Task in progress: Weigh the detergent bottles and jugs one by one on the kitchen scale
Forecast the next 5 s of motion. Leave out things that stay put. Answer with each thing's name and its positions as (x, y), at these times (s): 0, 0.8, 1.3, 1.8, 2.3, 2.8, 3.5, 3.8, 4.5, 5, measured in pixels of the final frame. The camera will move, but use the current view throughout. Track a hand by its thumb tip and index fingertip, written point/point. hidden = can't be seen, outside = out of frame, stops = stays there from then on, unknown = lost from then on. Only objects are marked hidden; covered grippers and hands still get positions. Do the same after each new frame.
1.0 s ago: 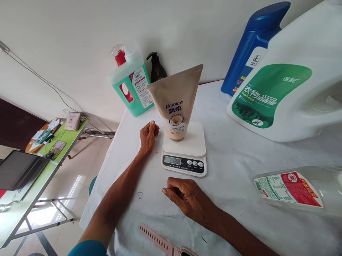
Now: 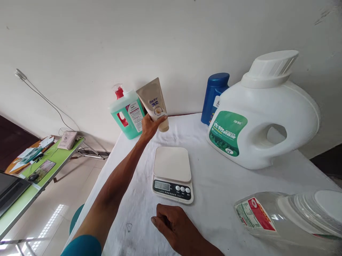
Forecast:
beige Rejoice conditioner tube: (155, 105) (160, 100) (161, 103) stops
clear bottle with white cap and red label: (286, 217) (286, 217) (286, 217) (248, 184) (163, 142) (166, 141) stops
left hand: (166, 118)/(161, 116) (168, 112)/(159, 111) (279, 209)/(237, 151) (289, 228)/(253, 185) (176, 153)/(165, 146) (177, 154)/(167, 138) (146, 145)/(148, 153) (147, 146)/(149, 154) (147, 146)/(149, 154) (166, 163)/(158, 141)

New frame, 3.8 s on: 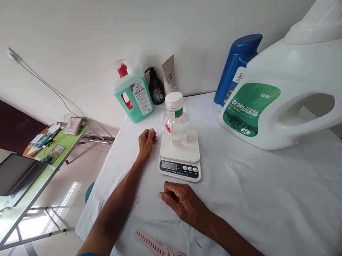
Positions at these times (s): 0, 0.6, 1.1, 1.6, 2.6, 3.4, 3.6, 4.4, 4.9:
clear bottle with white cap and red label: (176, 120) (176, 120) (177, 121) (180, 119) (161, 95) (157, 91) stops
large white detergent jug: (286, 90) (286, 90) (286, 90) (286, 90) (286, 90) (298, 83) (288, 80) (285, 60) (191, 86)
left hand: (154, 127)/(155, 136) (154, 127)/(156, 136) (176, 142)/(167, 121) (187, 142)/(174, 132) (169, 109)/(159, 105) outside outside/(296, 127) (234, 61)/(224, 92) (158, 84)/(145, 113)

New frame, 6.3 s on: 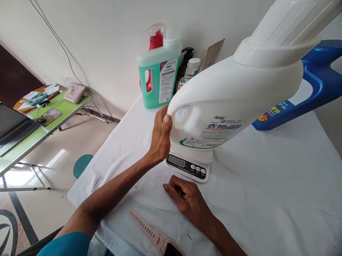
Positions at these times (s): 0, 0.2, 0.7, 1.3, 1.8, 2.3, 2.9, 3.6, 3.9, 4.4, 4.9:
large white detergent jug: (235, 96) (234, 95) (234, 95) (234, 95) (234, 95) (235, 97) (156, 79) (153, 84) stops
blue plastic jug: (305, 89) (305, 89) (305, 89) (305, 89) (305, 89) (305, 89) (305, 89) (305, 89) (305, 89) (305, 89) (304, 78)
left hand: (164, 113)/(175, 103) (164, 142)/(168, 120) unknown

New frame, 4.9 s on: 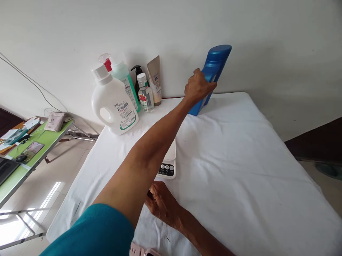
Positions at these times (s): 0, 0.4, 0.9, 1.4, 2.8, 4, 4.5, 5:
blue plastic jug: (209, 80) (201, 87) (166, 99) (153, 116) (165, 116) (162, 115) (111, 129) (111, 129)
left hand: (212, 85)/(203, 75) (207, 84)/(195, 85) (169, 106)/(155, 97) (154, 124)/(140, 117) (128, 134)/(133, 146) (155, 131)/(144, 123) (114, 138)/(107, 134) (115, 137)/(107, 135)

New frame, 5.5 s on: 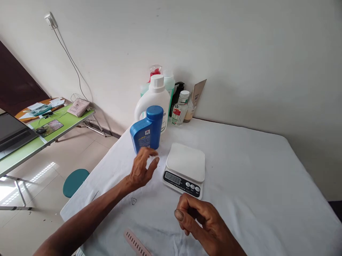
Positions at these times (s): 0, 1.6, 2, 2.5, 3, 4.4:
clear bottle with white cap and red label: (180, 109) (198, 123) (202, 141) (198, 142) stops
left hand: (155, 158)/(154, 153) (164, 156)/(163, 160) stops
right hand: (175, 208)/(187, 227) (194, 108)/(199, 106) (197, 129)/(205, 123) (193, 133)/(202, 129) (225, 163)/(235, 160) (209, 176)/(216, 179)

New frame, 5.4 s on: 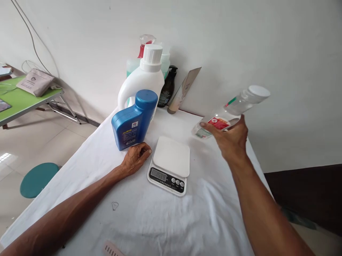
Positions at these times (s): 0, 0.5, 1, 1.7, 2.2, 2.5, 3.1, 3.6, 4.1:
beige Rejoice conditioner tube: (184, 90) (184, 90) (184, 90) (188, 92) (214, 128) (211, 133) (205, 134) (212, 130) (212, 130)
clear bottle with white cap and red label: (227, 117) (220, 113) (213, 110) stops

